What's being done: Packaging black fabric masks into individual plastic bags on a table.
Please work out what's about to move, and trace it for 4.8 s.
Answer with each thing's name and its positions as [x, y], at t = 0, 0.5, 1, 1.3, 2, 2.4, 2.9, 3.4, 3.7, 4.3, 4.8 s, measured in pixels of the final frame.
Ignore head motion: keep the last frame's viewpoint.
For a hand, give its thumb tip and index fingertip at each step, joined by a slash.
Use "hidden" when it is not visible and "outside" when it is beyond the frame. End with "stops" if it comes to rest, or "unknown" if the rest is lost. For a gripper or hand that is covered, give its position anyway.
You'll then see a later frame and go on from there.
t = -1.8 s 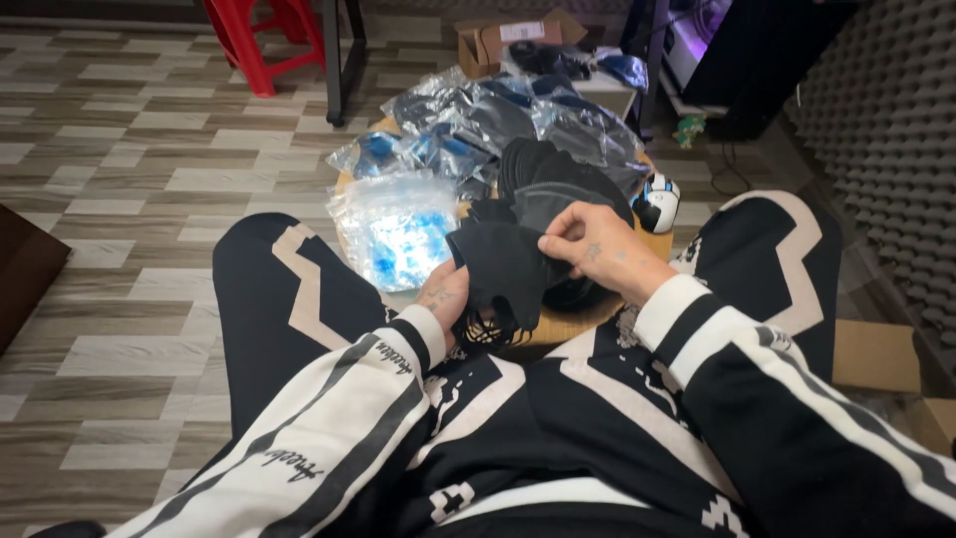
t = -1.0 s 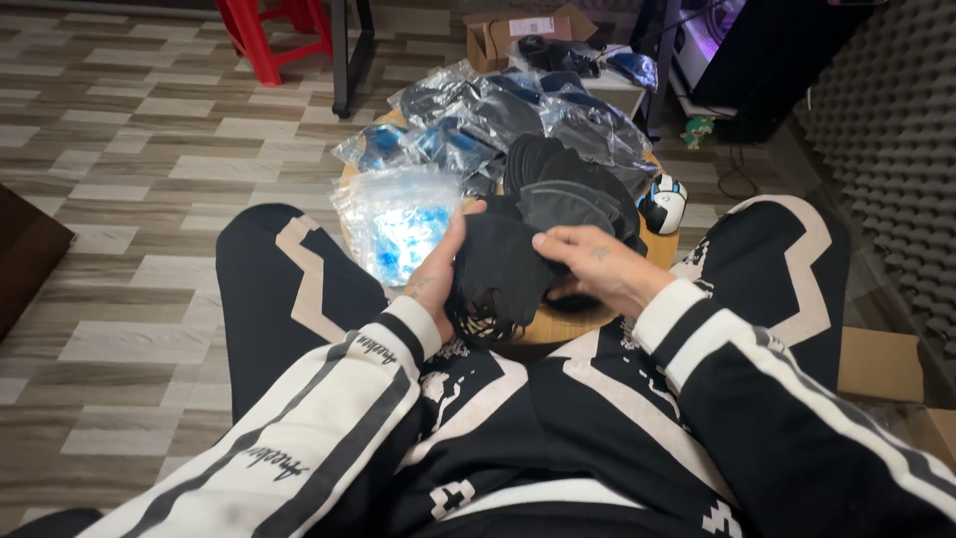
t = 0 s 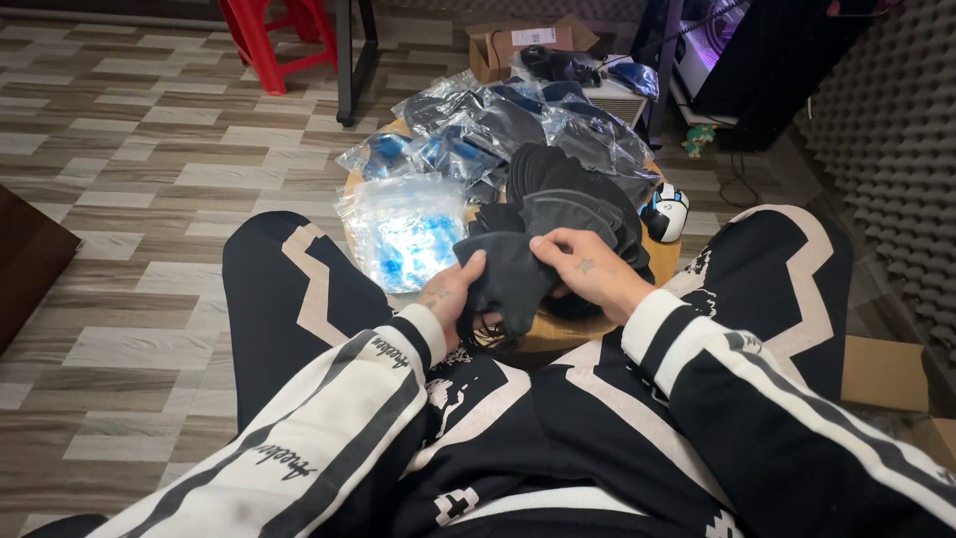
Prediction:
black fabric mask: [574, 215] [574, 215] [554, 226] [561, 220] [504, 268] [511, 273] hidden hidden hidden hidden hidden
left hand: [489, 244]/[489, 260] [463, 251]/[457, 264] [463, 251]/[456, 263] [462, 252]/[457, 263] [493, 232]/[488, 243] [491, 225]/[489, 249] [461, 209]/[495, 206] [491, 234]/[495, 253] [476, 241]/[478, 263] [476, 240]/[477, 261] [475, 241]/[467, 263]
right hand: [531, 242]/[532, 250] [565, 256]/[572, 241] [586, 234]/[583, 218] [598, 206]/[594, 193] [542, 243]/[541, 229] [544, 246]/[548, 234] [546, 241]/[540, 252] [535, 240]/[537, 248] [570, 239]/[574, 233] [569, 255]/[574, 241] [594, 216]/[594, 199]

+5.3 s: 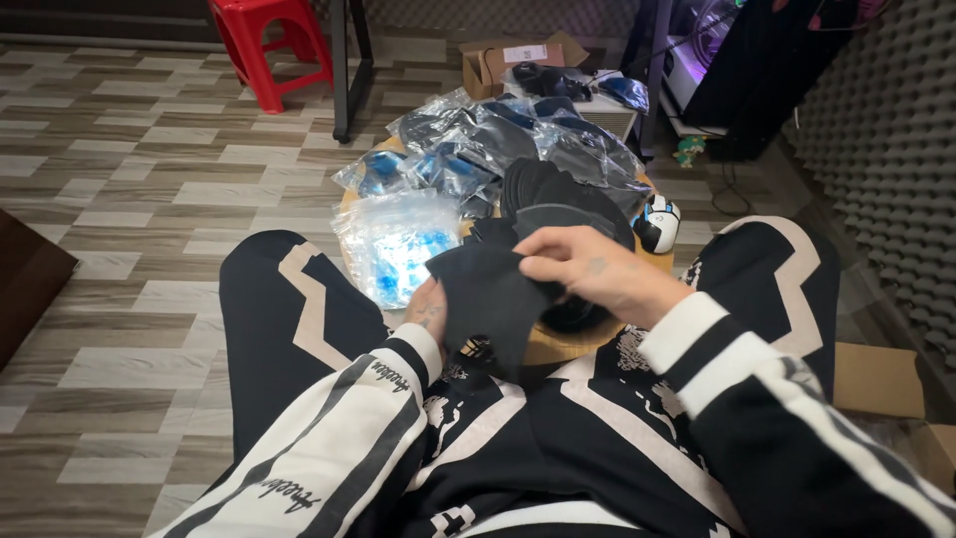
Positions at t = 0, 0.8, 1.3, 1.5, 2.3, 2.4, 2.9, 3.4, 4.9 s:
stack of black fabric masks: [478, 317] [500, 300] [497, 299] [497, 300] [486, 299] [488, 299] [488, 298] [473, 289] [514, 299]
black fabric mask: hidden [559, 232] [559, 232] [559, 232] [559, 232] [559, 232] [560, 236] [551, 270] [512, 293]
left hand: [457, 252]/[451, 273] [474, 246]/[472, 278] [454, 238]/[482, 233] [463, 234]/[491, 238] [464, 265]/[449, 276] [462, 266]/[447, 278] [458, 268]/[447, 281] [443, 260]/[430, 273] [505, 269]/[487, 260]
right hand: [526, 268]/[515, 260] [529, 267]/[533, 256] [533, 263]/[519, 277] [527, 265]/[519, 278] [565, 264]/[569, 256] [563, 262]/[571, 252] [603, 224]/[604, 213] [588, 249]/[583, 243] [537, 267]/[543, 267]

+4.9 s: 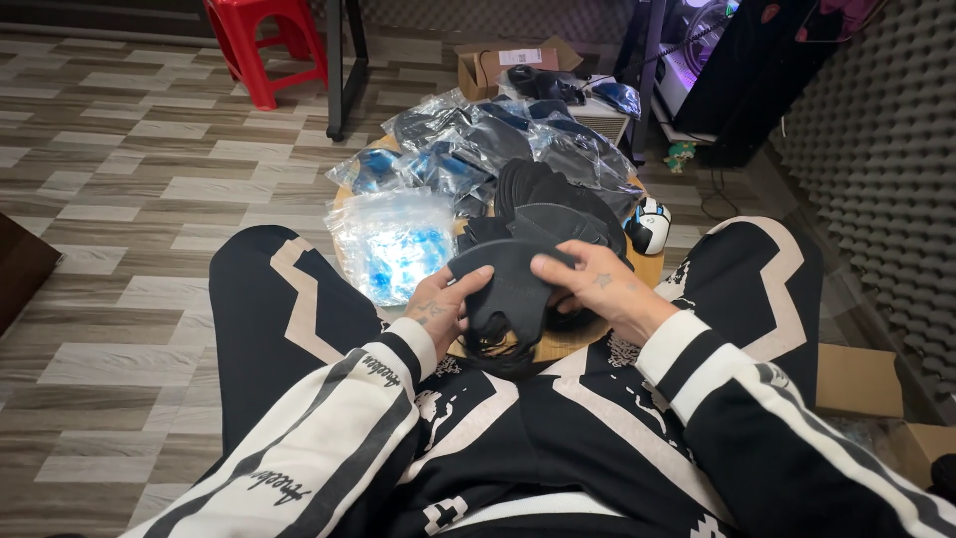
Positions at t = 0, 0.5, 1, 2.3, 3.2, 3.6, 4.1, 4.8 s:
stack of black fabric masks: [508, 293] [546, 275] [549, 277] [570, 200] [561, 205] [538, 253] [511, 276] [524, 250]
clear plastic bag: [393, 247] [393, 247] [393, 247] [458, 214] [495, 260] [506, 263] [511, 268] [531, 245]
left hand: [500, 263]/[481, 254] [436, 245]/[423, 243] [420, 257]/[390, 255] [466, 216]/[456, 216] [509, 247]/[498, 240] [527, 241]/[515, 230] [548, 252]/[546, 215] [508, 235]/[499, 225]
right hand: [532, 261]/[537, 262] [555, 259]/[560, 256] [556, 263]/[556, 263] [588, 198]/[589, 188] [576, 200]/[576, 187] [537, 242]/[536, 225] [536, 272]/[536, 268] [529, 243]/[528, 243]

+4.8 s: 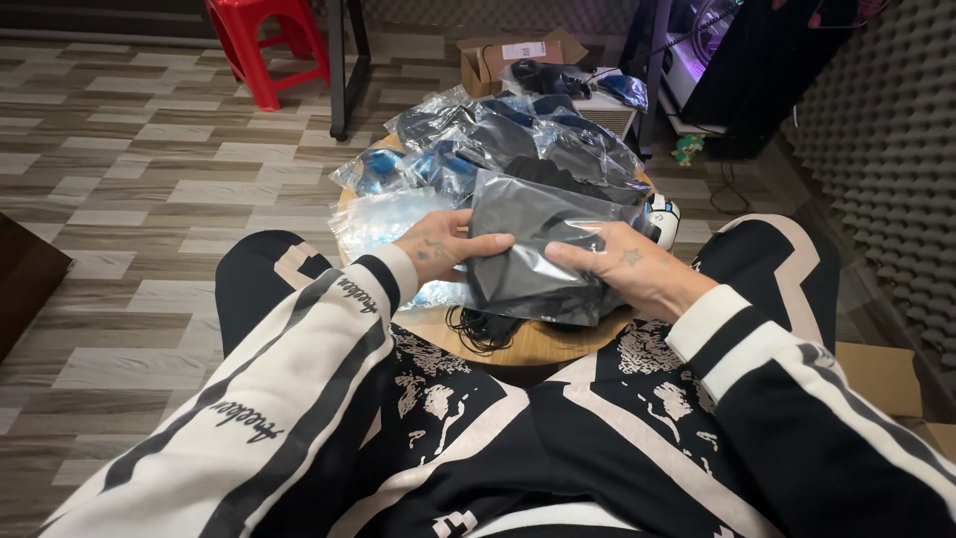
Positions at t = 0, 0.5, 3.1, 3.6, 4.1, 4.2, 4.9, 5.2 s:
stack of black fabric masks: [530, 254] [505, 191] hidden hidden hidden hidden hidden hidden
clear plastic bag: [538, 250] [510, 185] hidden hidden hidden hidden hidden hidden
left hand: [513, 240]/[504, 229] [493, 194]/[463, 193] [521, 287]/[506, 281] [517, 290]/[508, 281] [484, 288]/[491, 282] [486, 291]/[494, 285] [492, 295]/[498, 288] [491, 297]/[496, 290]
right hand: [535, 248]/[534, 247] [569, 265]/[573, 263] unknown

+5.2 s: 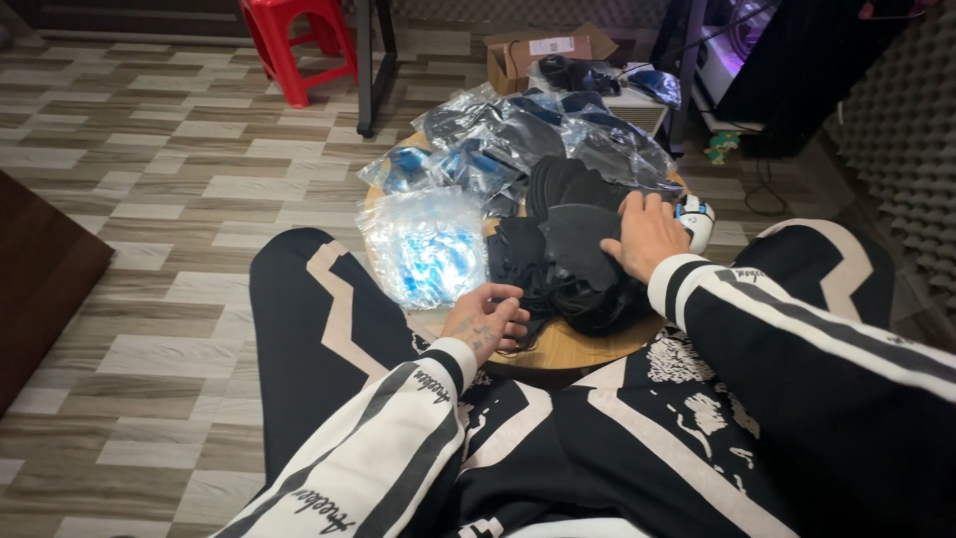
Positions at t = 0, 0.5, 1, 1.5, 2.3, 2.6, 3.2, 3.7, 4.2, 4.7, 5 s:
black fabric mask: [583, 239] [599, 226] [533, 309] [516, 311] [512, 307] [510, 304] [524, 320] [537, 313] [536, 312] [512, 306] [512, 306]
black fabric mask: hidden hidden [593, 241] [593, 241] [594, 249] [604, 265] [535, 310] [538, 308] [537, 307] hidden hidden
left hand: [516, 301]/[521, 294] [515, 296]/[518, 288] [533, 273]/[518, 288] [506, 292]/[489, 299] [497, 283]/[485, 291] [493, 279]/[481, 290] [503, 228]/[500, 278] [493, 243]/[522, 236] [499, 237]/[528, 240] [499, 274]/[488, 288] [500, 274]/[488, 287]
right hand: [607, 241]/[626, 217] [639, 209]/[640, 203] [573, 288]/[568, 283] [617, 258]/[629, 232] [638, 234]/[641, 226] [660, 249]/[658, 243] [572, 296]/[575, 294] [562, 283]/[553, 283] [555, 277]/[543, 284] [589, 268]/[591, 253] [601, 266]/[604, 252]

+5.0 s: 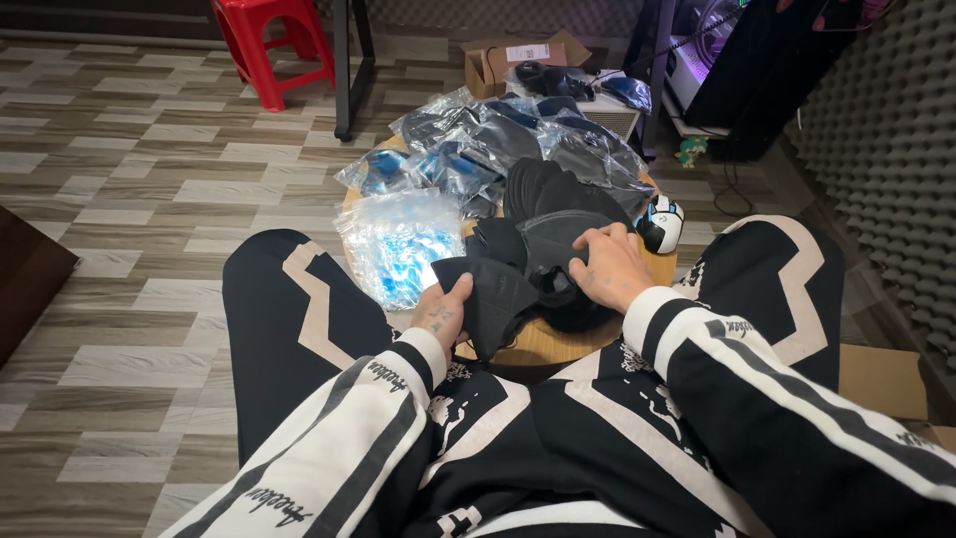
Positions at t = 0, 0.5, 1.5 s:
black fabric mask: [488, 299] [489, 300] [480, 319]
black fabric mask: [560, 239] [560, 239] [501, 294]
right hand: [576, 261]/[579, 247] [583, 260]/[588, 249] [545, 272]/[538, 269]

